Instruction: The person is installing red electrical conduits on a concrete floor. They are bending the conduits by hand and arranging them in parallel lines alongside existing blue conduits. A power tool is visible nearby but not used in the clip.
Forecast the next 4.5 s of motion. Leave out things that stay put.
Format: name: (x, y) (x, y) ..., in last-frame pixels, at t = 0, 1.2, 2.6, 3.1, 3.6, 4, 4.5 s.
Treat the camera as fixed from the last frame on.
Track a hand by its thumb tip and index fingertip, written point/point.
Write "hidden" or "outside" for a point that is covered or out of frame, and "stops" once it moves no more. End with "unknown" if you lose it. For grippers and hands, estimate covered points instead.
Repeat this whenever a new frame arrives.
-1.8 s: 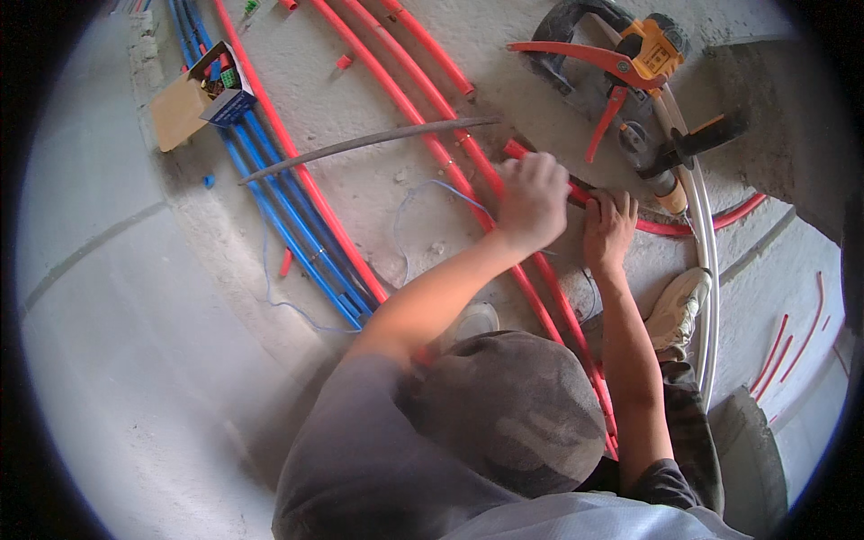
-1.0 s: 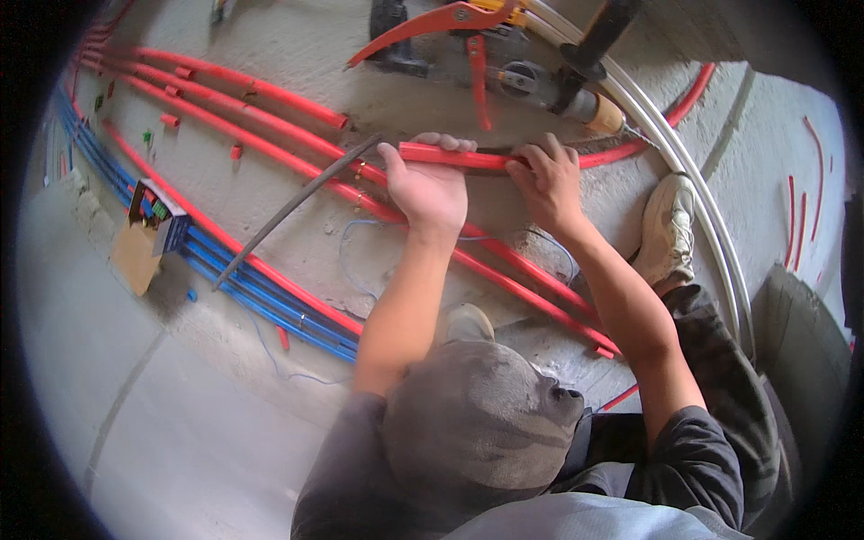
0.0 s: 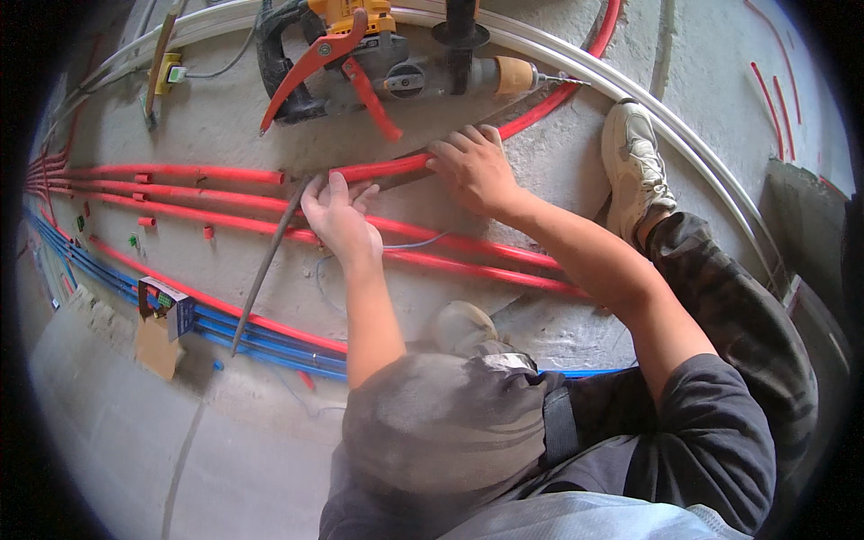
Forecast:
long curved red conduit: (524, 121) (528, 114) (522, 109) (511, 115) (529, 112) (537, 102) (537, 101)
left hand: (338, 174)/(324, 172) (360, 149)/(363, 150) (339, 189)/(310, 188) (336, 196)/(306, 187) (347, 186)/(316, 183) (369, 177)/(348, 166) (405, 170)/(369, 168)
right hand: (433, 167)/(435, 151) (726, 151)/(716, 110) (581, 39)/(583, 34) (578, 29)/(574, 28) (586, 30)/(583, 32) (593, 27)/(589, 27) (596, 26)/(591, 23)

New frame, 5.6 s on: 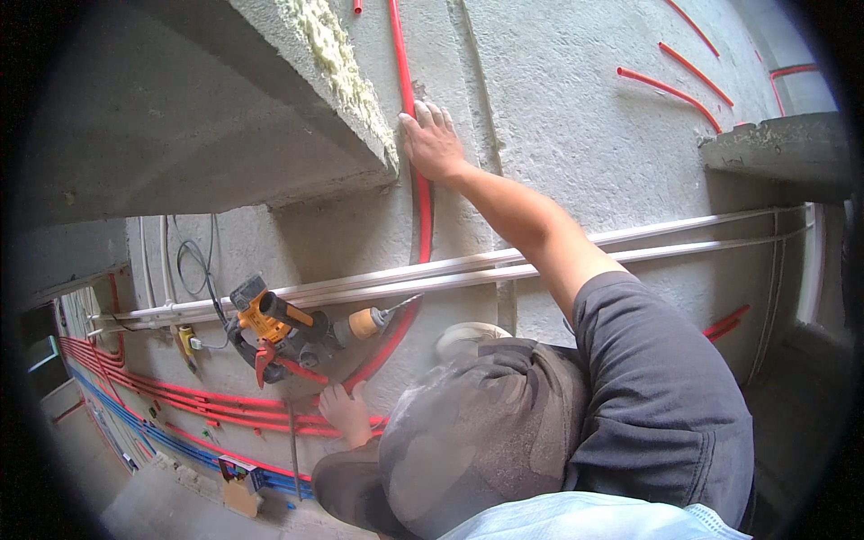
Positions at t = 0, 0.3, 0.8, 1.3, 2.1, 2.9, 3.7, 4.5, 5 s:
long curved red conduit: (409, 313) (405, 314) (409, 312) (415, 303) (417, 298) (422, 300) (412, 301) stops
left hand: (360, 381)/(339, 386) (355, 384)/(337, 391) (359, 381)/(338, 389) (374, 377)/(353, 378) (393, 356)/(372, 366) (414, 365)/(394, 380) (383, 359)/(364, 367) (362, 379)/(339, 381) (350, 384)/(330, 386)
right hand: (407, 134)/(404, 110) (402, 148)/(400, 112) (429, 180)/(405, 121) (439, 221)/(424, 205) (439, 216)/(425, 197) (435, 217)/(426, 193) (433, 208)/(418, 183) (411, 153)/(405, 128) (423, 137)/(418, 113)

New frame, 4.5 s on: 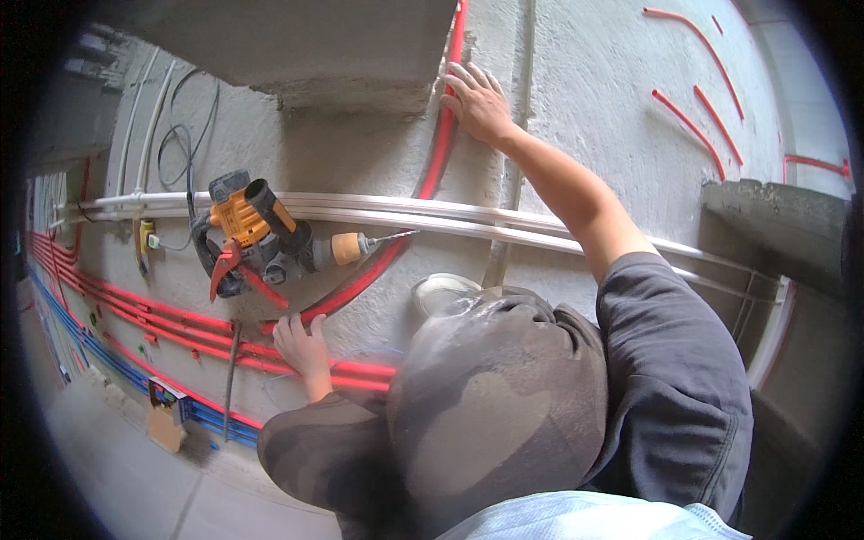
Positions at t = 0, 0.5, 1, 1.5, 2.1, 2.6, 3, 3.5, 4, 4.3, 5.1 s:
long curved red conduit: (400, 243) (415, 231) (410, 236) (424, 221) (438, 208) (441, 222) stops
short red conduit: hidden hidden hidden hidden hidden hidden hidden (55, 270) (55, 270) (55, 270) (54, 296)
gray bending spring with blue wire: (229, 382) (229, 382) (229, 382) (225, 399) (251, 424) (272, 415) stops
left hand: (320, 315)/(296, 312) (307, 318)/(285, 315) (297, 315)/(288, 312) (251, 331)/(238, 317) (327, 403)/(321, 395) (350, 534)/(355, 529) outside (171, 508)/(178, 510) (75, 387)/(77, 384) (61, 373)/(63, 372) unknown
right hand: (445, 99)/(447, 75) (458, 90)/(461, 68) (417, 198)/(404, 203) (360, 283)/(361, 281) (366, 287)/(357, 279) (501, 251)/(532, 238) (465, 391)/(477, 366) (47, 167)/(55, 158) unknown

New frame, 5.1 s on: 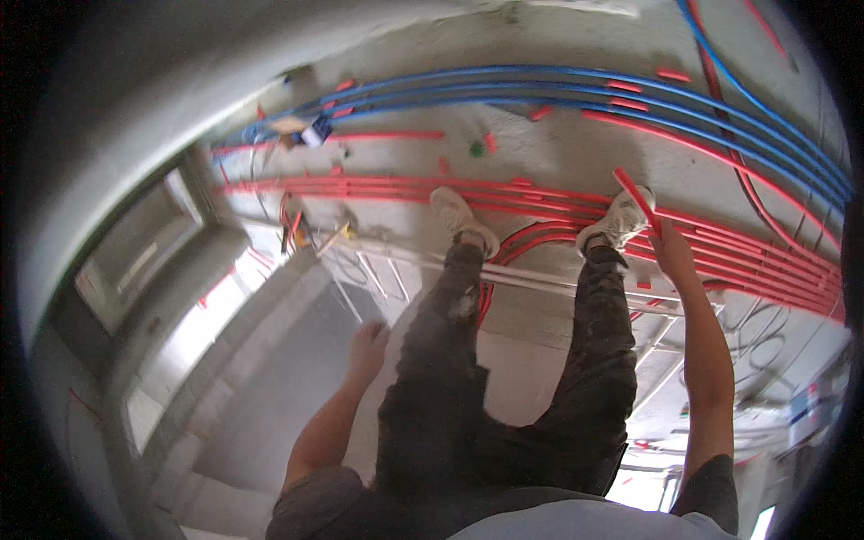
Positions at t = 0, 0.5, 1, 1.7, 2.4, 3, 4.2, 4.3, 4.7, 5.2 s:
short red conduit: (651, 216) (346, 284) (208, 301) (197, 275) (207, 270) (210, 264) (234, 281) (244, 273) (217, 239) (211, 248)
left hand: (387, 329)/(383, 325) (413, 355)/(408, 336) (314, 322)/(305, 305) (256, 302)/(258, 304) (250, 297)/(255, 304) (202, 261)/(208, 261) (206, 229)/(213, 226) (209, 224)/(216, 221) (210, 232)/(217, 224) (212, 242)/(215, 238)
right hand: (649, 234)/(657, 227) (409, 268)/(414, 255) (216, 255)/(222, 265) (186, 217)/(192, 212) (193, 226)/(197, 225) (216, 252)/(217, 252) (225, 260)/(225, 259) (225, 255)/(227, 255) (213, 231)/(218, 231) (213, 236)/(215, 238)

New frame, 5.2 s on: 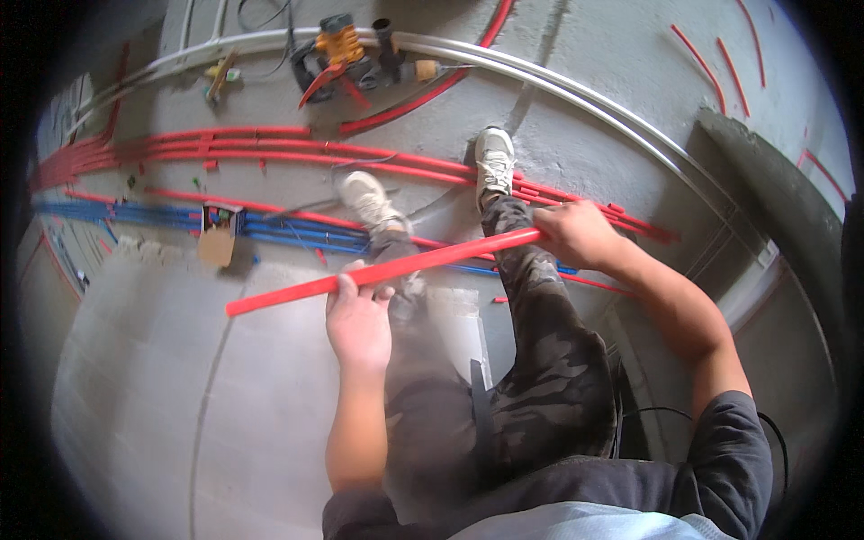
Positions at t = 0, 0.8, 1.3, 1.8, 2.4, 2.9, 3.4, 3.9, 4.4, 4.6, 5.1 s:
short red conduit: (398, 267) (384, 168) (389, 150) (354, 139) (356, 134) (378, 182) (366, 146) (337, 129) (326, 161) (326, 204) (356, 170)
gray bending spring with blue wire: (321, 205) (321, 205) (321, 205) (321, 205) (321, 205) (321, 205) (321, 205) (321, 205) (321, 205) (321, 205) (375, 167)
left hand: (334, 278)/(354, 264) (361, 165)/(368, 165) (374, 152)/(380, 153) (383, 204)/(379, 200) (478, 212)/(471, 207) (395, 170)/(398, 160) (383, 141)/(387, 138) (331, 123)/(335, 120) (322, 156)/(320, 155) (325, 190)/(324, 198) (385, 159)/(380, 161)
right hand: (535, 242)/(545, 231) (483, 167)/(481, 156) (478, 148)/(485, 141) (434, 131)/(443, 124) (430, 137)/(440, 133) (467, 175)/(461, 168) (451, 152)/(454, 146) (434, 136)/(429, 130) (437, 135)/(432, 129) (415, 143)/(411, 138) (369, 134)/(359, 130)

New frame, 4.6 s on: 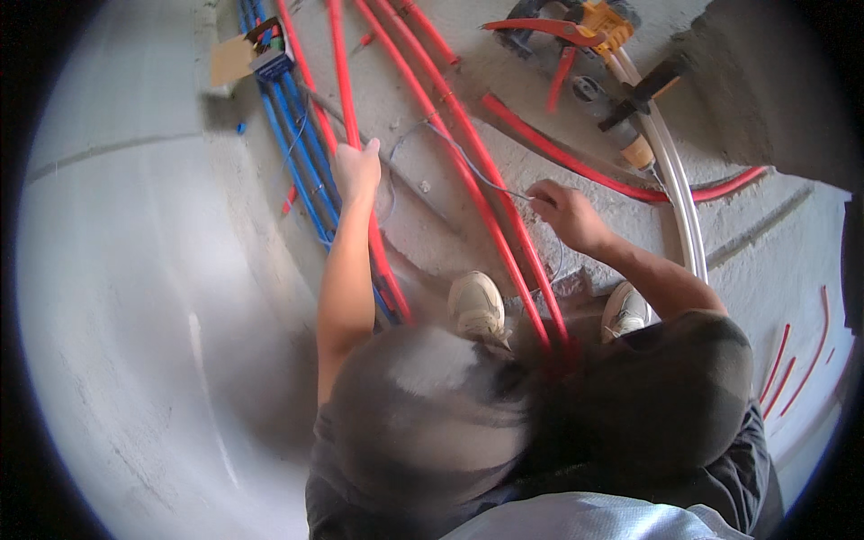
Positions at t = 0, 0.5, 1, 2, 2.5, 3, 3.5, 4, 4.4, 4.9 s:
short red conduit: (358, 155) (478, 136) outside (589, 12) (716, 73) (553, 80) (610, 83) (481, 116) (467, 106) (469, 106)
gray bending spring with blue wire: (385, 159) (518, 163) hidden (843, 289) (825, 249) (829, 242) (798, 246) (578, 243) (568, 215) (540, 226)
left hand: (376, 142)/(364, 148) (526, 170)/(517, 166) unknown
right hand: (534, 206)/(531, 197) (560, 114)/(541, 102) unknown

